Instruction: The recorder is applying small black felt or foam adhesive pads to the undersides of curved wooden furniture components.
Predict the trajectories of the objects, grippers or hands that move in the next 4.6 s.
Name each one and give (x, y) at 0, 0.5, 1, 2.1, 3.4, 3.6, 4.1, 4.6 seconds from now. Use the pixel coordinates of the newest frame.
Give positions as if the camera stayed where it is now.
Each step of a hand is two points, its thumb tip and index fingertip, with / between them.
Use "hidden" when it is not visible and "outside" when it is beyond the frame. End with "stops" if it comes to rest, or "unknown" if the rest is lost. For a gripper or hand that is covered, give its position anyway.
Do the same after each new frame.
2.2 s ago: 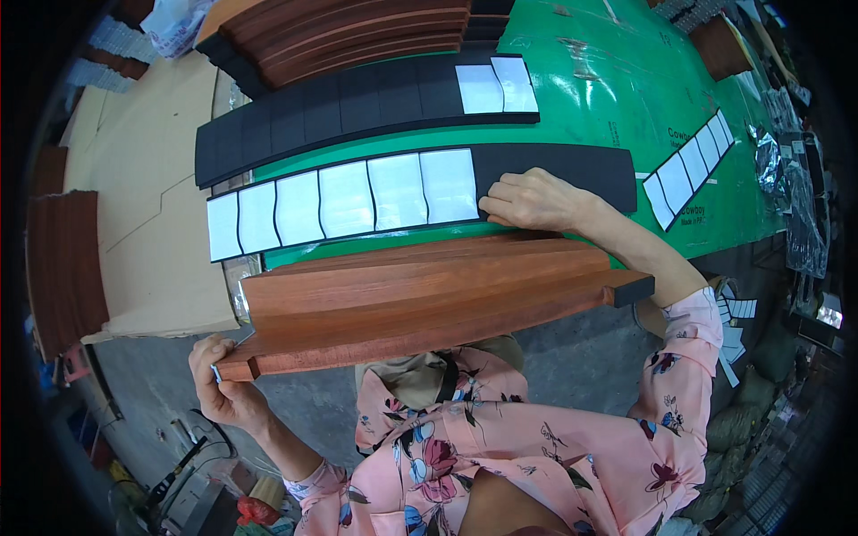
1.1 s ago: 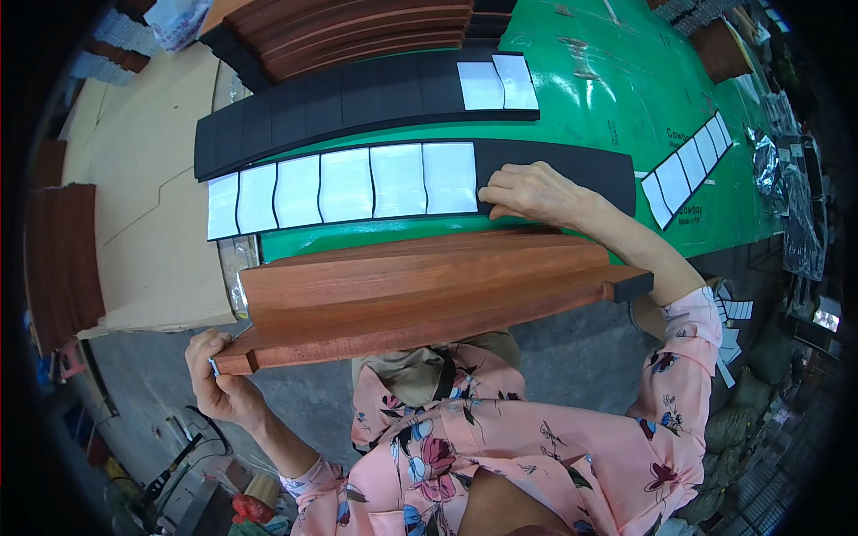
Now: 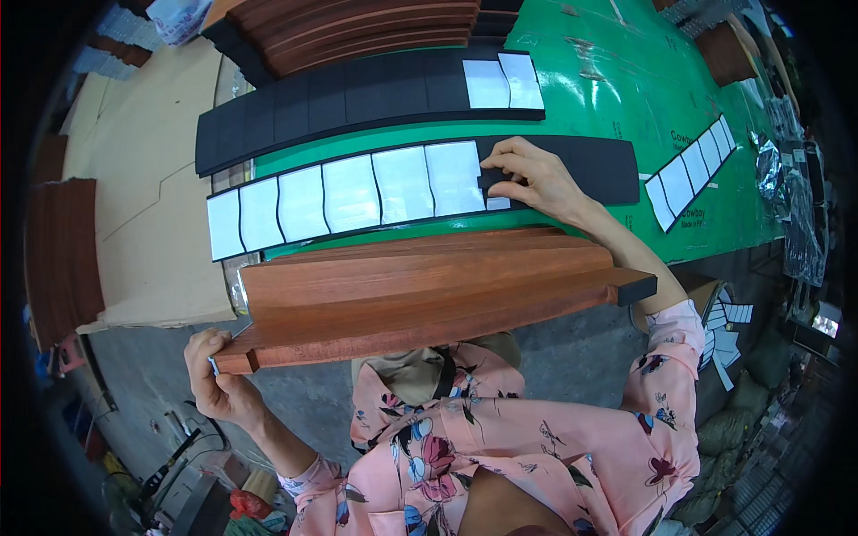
curved wooden panel: (436, 312) (432, 310) (409, 313) (392, 391) (383, 383) (395, 386) (401, 375) (404, 382)
small black adhesive pad: (493, 178) (492, 184) (491, 144) (255, 343) (256, 327) (254, 328) (253, 322) (256, 331)
left hand: (225, 382)/(217, 337) (233, 374)/(221, 331) (230, 367)/(221, 327) (267, 346)/(243, 317) (257, 342)/(239, 314) (255, 337)/(235, 315) (248, 329)/(233, 310) (251, 333)/(222, 324)
right hand: (494, 193)/(493, 174) (499, 189)/(493, 172) (497, 146)/(493, 141) (282, 351)/(246, 340) (282, 344)/(254, 318) (286, 347)/(265, 322) (287, 331)/(268, 317) (279, 340)/(258, 324)

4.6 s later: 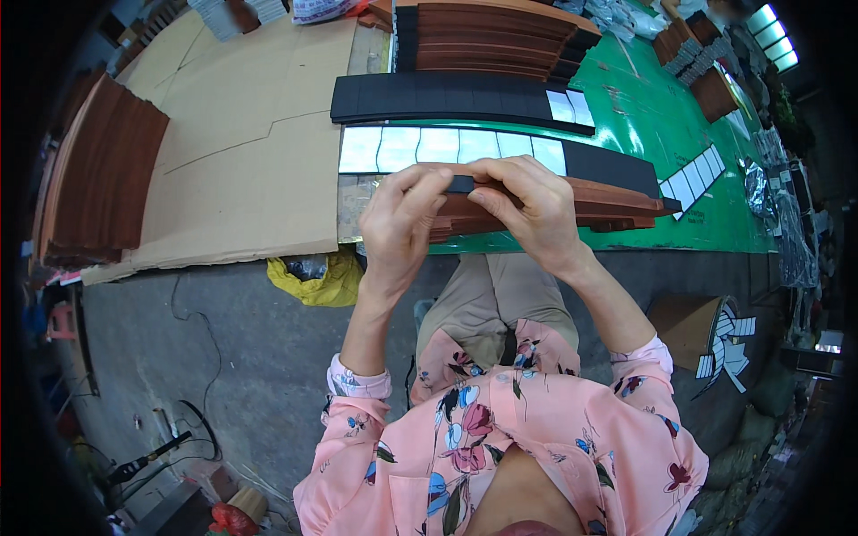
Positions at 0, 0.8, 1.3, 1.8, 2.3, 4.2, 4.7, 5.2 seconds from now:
curved wooden panel: (587, 198) (573, 209) (585, 191) (580, 171) outside outside stops
curved wooden panel: (554, 179) (554, 179) (554, 179) (554, 179) (554, 179) (524, 210) (527, 186) (526, 214)
small black adhesive pad: (460, 184) (429, 195) (445, 188) (420, 205) outside hidden hidden hidden
left hand: (435, 199)/(435, 168) (411, 209)/(435, 184) (412, 209)/(394, 176) (367, 191)/(377, 190) outside (419, 243)/(416, 198) (416, 197)/(412, 173) (393, 218)/(384, 180)
right hand: (474, 197)/(474, 171) (687, 197)/(683, 185) (678, 198)/(665, 184) (688, 192)/(673, 195) (638, 29)/(626, 23) (641, 237)/(638, 197) (666, 199)/(645, 191) (677, 192)/(651, 191)

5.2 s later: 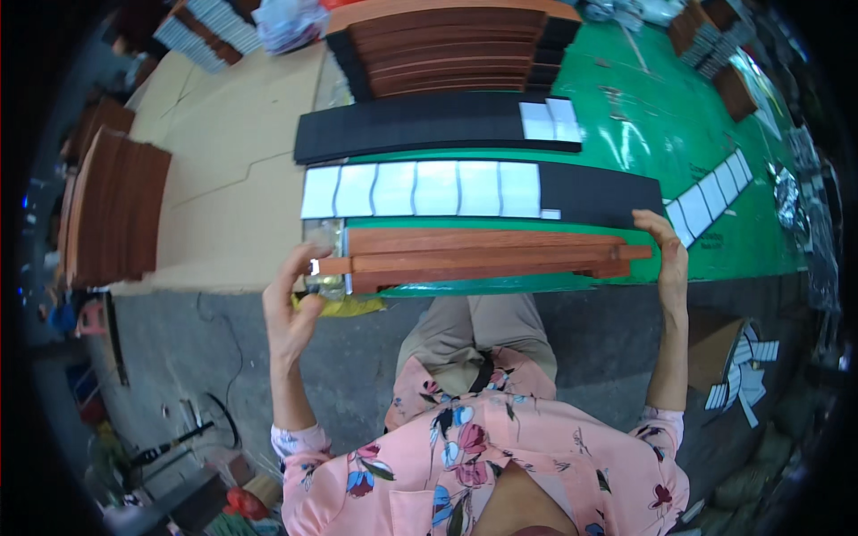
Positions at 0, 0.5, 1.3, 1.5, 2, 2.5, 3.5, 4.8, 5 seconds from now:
curved wooden panel: (485, 255) (487, 274) (487, 289) (487, 289) (487, 289) (487, 289) (487, 289) (480, 250) (481, 251)
small black adhesive pad: hidden hidden hidden hidden (538, 97) (535, 94) (675, 219) (625, 250) (623, 251)
left hand: (316, 284)/(309, 246) (267, 279)/(285, 238) (329, 175)/(331, 160) (344, 171)/(345, 154) (348, 171)/(349, 156) (349, 172)/(349, 156) (528, 274)/(539, 244) (606, 259)/(607, 240) (605, 260)/(606, 240)
right hand: (670, 231)/(640, 226) (567, 124)/(562, 113) (539, 110)/(534, 102) (539, 109)/(534, 102) (542, 102)/(539, 100) (546, 94)/(544, 92) (678, 227)/(668, 207) unknown

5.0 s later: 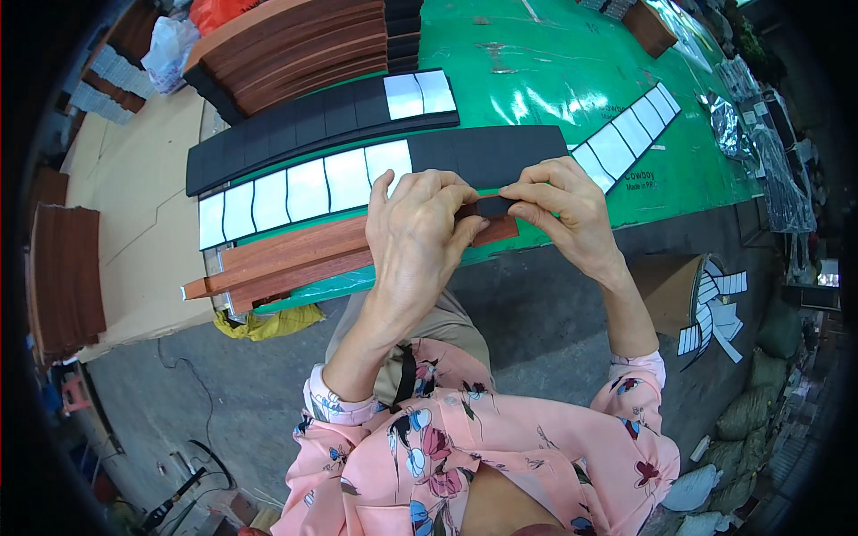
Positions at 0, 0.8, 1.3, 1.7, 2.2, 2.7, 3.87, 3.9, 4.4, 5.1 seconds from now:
curved wooden panel: (342, 244) (344, 249) (343, 246) (338, 242) (354, 250) (354, 250) (355, 243) (354, 243) (327, 257) (302, 264)
small black adhesive pad: (492, 206) (503, 204) (502, 204) (506, 203) (507, 209) (507, 209) (511, 199) stops
small black adhesive pad: hidden hidden hidden hidden hidden (428, 186) (216, 287) (216, 289) (220, 295) (223, 293)
left hand: (475, 222)/(468, 199) (484, 217)/(478, 196) (478, 219)/(485, 198) (480, 225)/(501, 199) (201, 304)/(183, 284) (187, 323)/(180, 304) (226, 302)/(215, 282) stops
right hand: (514, 213)/(513, 190) (521, 213)/(517, 188) (524, 211)/(519, 190) (524, 220)/(515, 198) (475, 164)/(472, 156) (444, 186)/(444, 182) (227, 294)/(211, 277) (228, 294)/(211, 277) (232, 301)/(217, 286) (231, 300)/(216, 287)

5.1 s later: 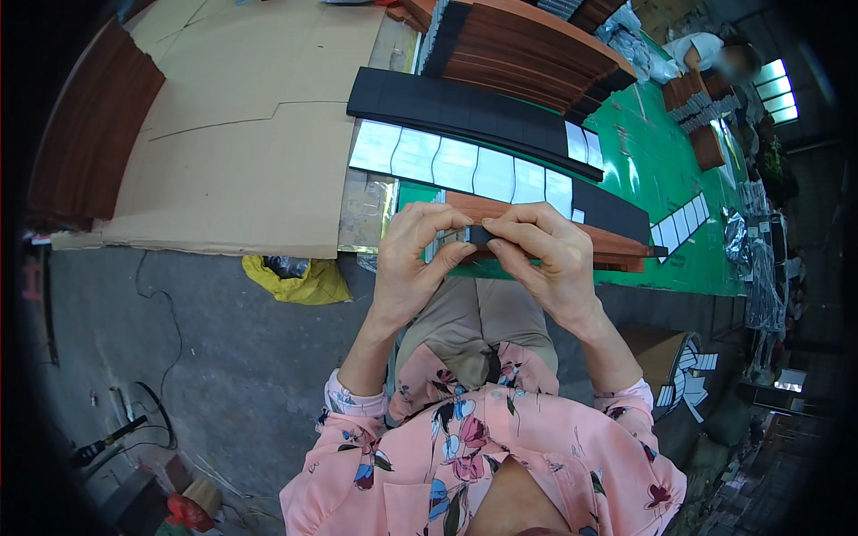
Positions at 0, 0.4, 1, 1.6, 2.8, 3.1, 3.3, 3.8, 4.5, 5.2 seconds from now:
curved wooden panel: (603, 244) (611, 249) (558, 245) (586, 153) (568, 17) (568, 17) (568, 17) (568, 17) hidden hidden
small black adhesive pad: hidden hidden hidden hidden (582, 204) (582, 204) (577, 206) (572, 207) (650, 261) (658, 243)
left hand: (472, 250)/(463, 224) (468, 241)/(474, 220) (448, 243)/(452, 221) (420, 123)/(414, 111) (479, 59)/(485, 41) (493, 193)/(500, 177) (498, 193)/(503, 178) (538, 255)/(559, 237) (429, 265)/(434, 239) (454, 226)/(449, 202)
right hand: (497, 245)/(494, 226) (515, 244)/(511, 218) (633, 240)/(643, 216) (681, 198)/(675, 183) (627, 142)/(626, 133) (583, 206)/(580, 200) (578, 215)/(583, 205) (576, 214)/(577, 212) (654, 263)/(644, 255) (664, 242)/(655, 243)

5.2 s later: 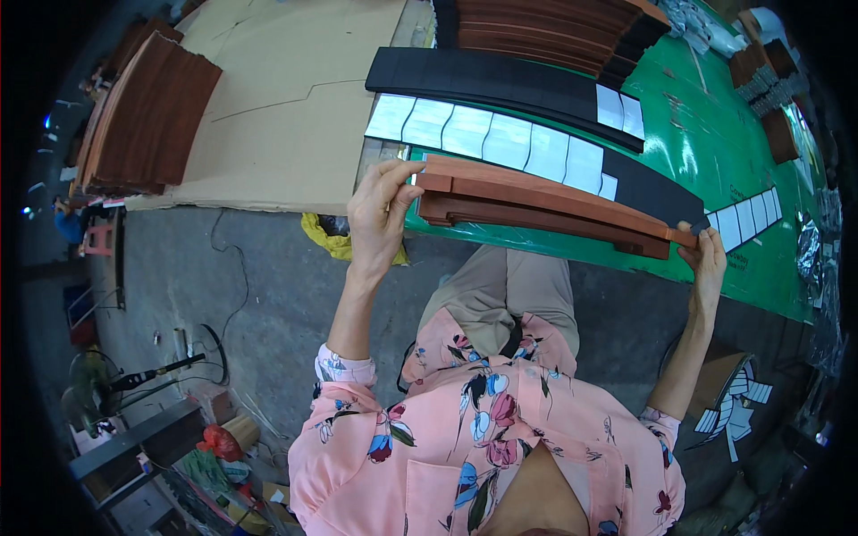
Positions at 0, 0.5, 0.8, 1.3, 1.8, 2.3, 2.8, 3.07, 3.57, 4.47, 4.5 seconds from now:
curved wooden panel: (552, 200) (527, 192) (589, 204) (529, 190) (529, 190) (563, 196) (561, 193) (560, 193) (556, 192) (555, 195) (564, 195)
small black adhesive pad: (698, 228) (547, 174) (484, 177) (439, 272) (460, 182) (436, 179) (430, 176) (428, 176) (432, 177) (431, 189) (433, 188)
left hand: (420, 184)/(415, 162) (432, 193)/(426, 164) (422, 187)/(414, 155) (434, 280)/(427, 258) (421, 196)/(410, 161) (439, 196)/(434, 172) (442, 197)/(437, 174) (441, 198)/(436, 175) (439, 195)/(437, 171) (410, 201)/(424, 182) (411, 203)/(426, 182)
right hand: (708, 229)/(697, 229) (565, 175)/(553, 152) (503, 174)/(484, 165) (454, 289)/(449, 264) (472, 205)/(469, 179) (456, 195)/(454, 170) (454, 192)/(455, 171) (454, 193)/(454, 172) (457, 194)/(453, 165) (619, 201)/(621, 176) (675, 192)/(675, 176)

